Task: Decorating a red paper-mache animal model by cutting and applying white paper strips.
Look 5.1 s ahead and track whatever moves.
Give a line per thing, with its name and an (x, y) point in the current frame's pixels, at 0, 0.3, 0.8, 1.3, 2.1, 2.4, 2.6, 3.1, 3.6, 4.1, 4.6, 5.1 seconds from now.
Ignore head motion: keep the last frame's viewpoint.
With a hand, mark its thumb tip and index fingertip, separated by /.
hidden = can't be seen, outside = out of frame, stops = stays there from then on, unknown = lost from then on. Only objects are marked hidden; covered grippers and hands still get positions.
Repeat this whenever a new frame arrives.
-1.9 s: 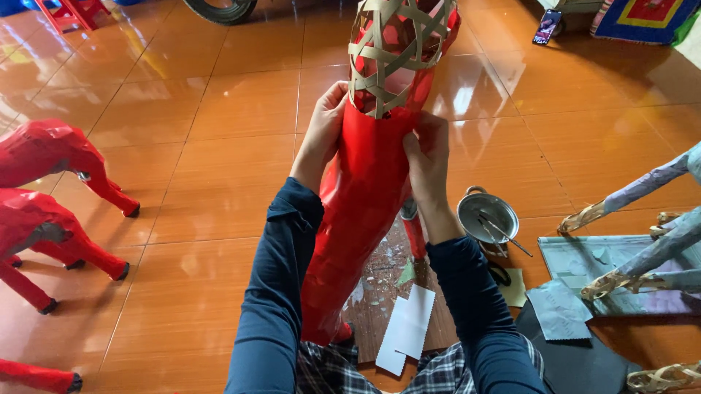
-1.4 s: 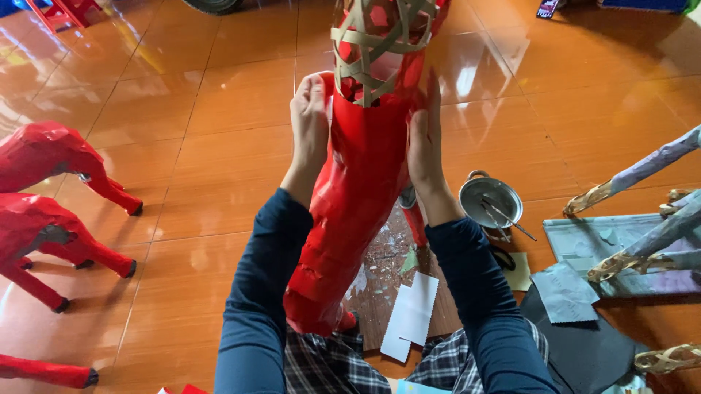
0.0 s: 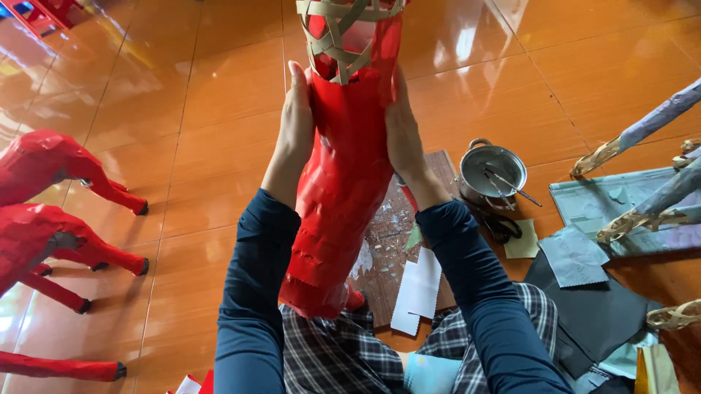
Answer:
short paper strip, white with a red face: (424, 281) (424, 281) (424, 281) (440, 267) (426, 276) (425, 277) (416, 274) (410, 264) (414, 258) (420, 250) (419, 248) (425, 268)
thin glue brush: (498, 189) (498, 189) (498, 189) (498, 189) (498, 189) (498, 189) (498, 189) (498, 189) (513, 157) (504, 140) (512, 153) (444, 233)
left hand: (292, 68)/(334, 64) (288, 69)/(326, 57) (412, 278)/(424, 275) (410, 291)/(414, 288) (410, 273)/(416, 284) (410, 279)/(414, 281) (409, 281)/(411, 277) (399, 277)/(397, 264) (400, 268)/(400, 266) (410, 270)/(404, 266) (408, 275)/(402, 262) (421, 287)/(418, 276)
right hand: (392, 105)/(396, 67) (393, 106)/(400, 72) (453, 269)/(452, 261) (438, 288)/(442, 275) (413, 291)/(414, 284) (411, 292)/(410, 274) (418, 287)/(416, 267) (426, 283)/(428, 276) (507, 185)/(510, 185) (499, 205)/(502, 193) (513, 206)/(500, 204) (474, 295)/(466, 297)

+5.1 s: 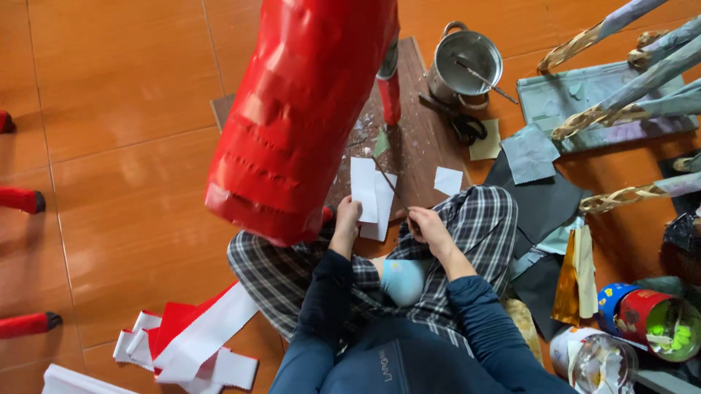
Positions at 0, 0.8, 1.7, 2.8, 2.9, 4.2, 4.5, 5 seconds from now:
thin glue brush: (392, 188) (375, 189) (366, 188) (358, 175) (361, 174) (469, 84) (478, 95) (478, 95)
right hand: (410, 208)/(402, 210) (405, 214)/(397, 200) (395, 211)/(386, 201) (376, 202)/(365, 190) (378, 203)/(369, 191) (455, 112)/(455, 96) (376, 213)/(368, 206) (369, 217)/(373, 218)

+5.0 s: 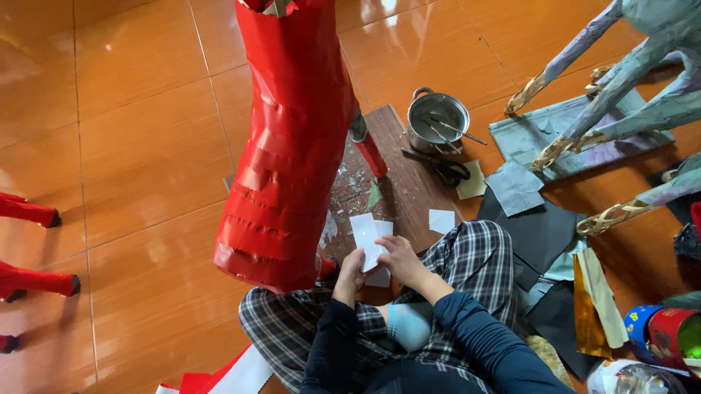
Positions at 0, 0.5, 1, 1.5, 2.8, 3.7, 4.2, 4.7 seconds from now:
short paper strip, white with a red face: (367, 241) (364, 243) (298, 181) (274, 90) (268, 95) hidden hidden hidden
short paper strip, white with a red face: (382, 263) (382, 263) (382, 263) (382, 263) (382, 263) (364, 245) (357, 256) (357, 257)
thin glue brush: (441, 136) (441, 136) (441, 136) (441, 136) hidden hidden (427, 150) (411, 152)
left hand: (361, 239)/(358, 243) (356, 250)/(355, 250) (249, 193)/(250, 185) (203, 55)/(223, 60) (198, 86)/(236, 64) (346, 255)/(352, 264) (349, 277)/(350, 260) (352, 269)/(347, 261)
right hand: (376, 261)/(380, 262) (358, 261)/(357, 235) (352, 168)/(348, 168) (309, 75)/(321, 84) (310, 100)/(303, 61) (358, 271)/(361, 267) (406, 181)/(409, 176) (428, 170)/(423, 158)

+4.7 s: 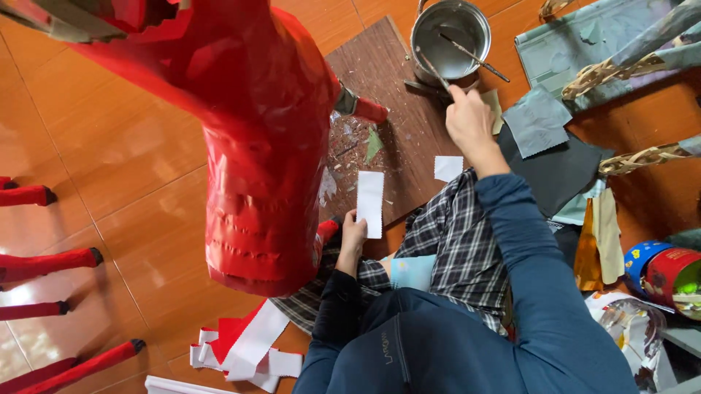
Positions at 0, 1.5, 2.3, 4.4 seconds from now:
short paper strip, white with a red face: (370, 204) (362, 184) (361, 185) (328, 222)
thin glue brush: (436, 74) (388, 243) (353, 184) (418, 125)
left hand: (364, 213)/(358, 204) (355, 196)/(358, 197) (358, 200)/(360, 200) (347, 227)/(337, 218)
right hand: (457, 103)/(451, 85) (414, 256)/(398, 240) (387, 208)/(371, 188) (347, 222)/(347, 217)

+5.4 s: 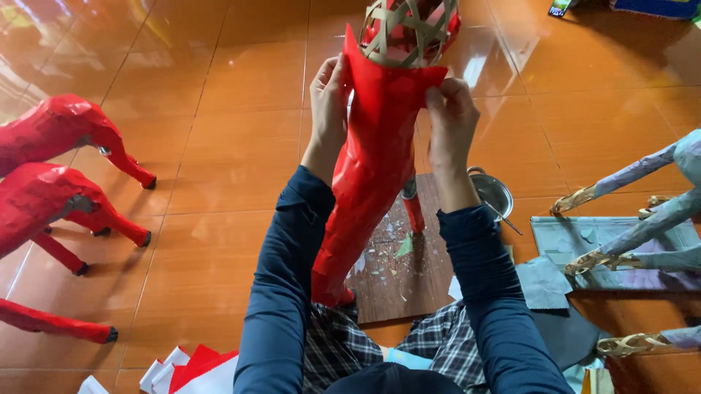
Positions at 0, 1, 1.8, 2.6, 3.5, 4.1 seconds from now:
left hand: (341, 59)/(354, 61) (356, 61)/(357, 51) (330, 34)/(367, 24) (340, 69)/(348, 61) outside outside
right hand: (432, 94)/(435, 90) (427, 88)/(428, 65) (428, 59)/(444, 38) (436, 98)/(428, 79) (407, 252)/(404, 246) (417, 252)/(415, 243)

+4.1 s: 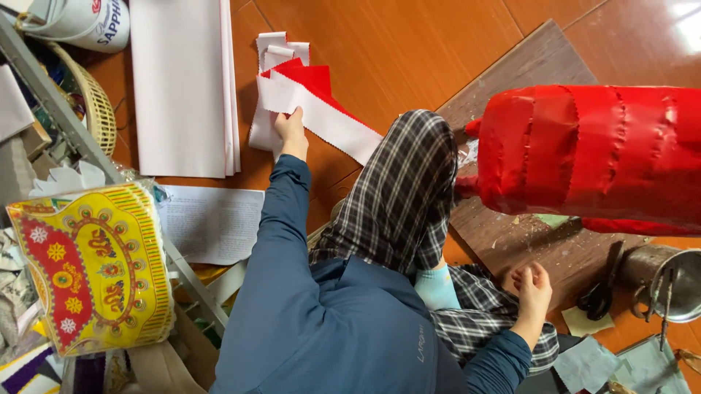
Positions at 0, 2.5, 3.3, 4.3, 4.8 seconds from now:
long red and white paper strip: (318, 115) (386, 223) (504, 292) (506, 289) (500, 296)
left hand: (297, 102)/(292, 108) (377, 254)/(397, 246) (507, 320)/(540, 292) (511, 300)/(528, 288) (502, 310)/(524, 292)
right hand: (529, 265)/(536, 259) (575, 319)/(611, 334) (505, 320)/(511, 319) (531, 326)/(526, 322) (534, 332)/(536, 325)

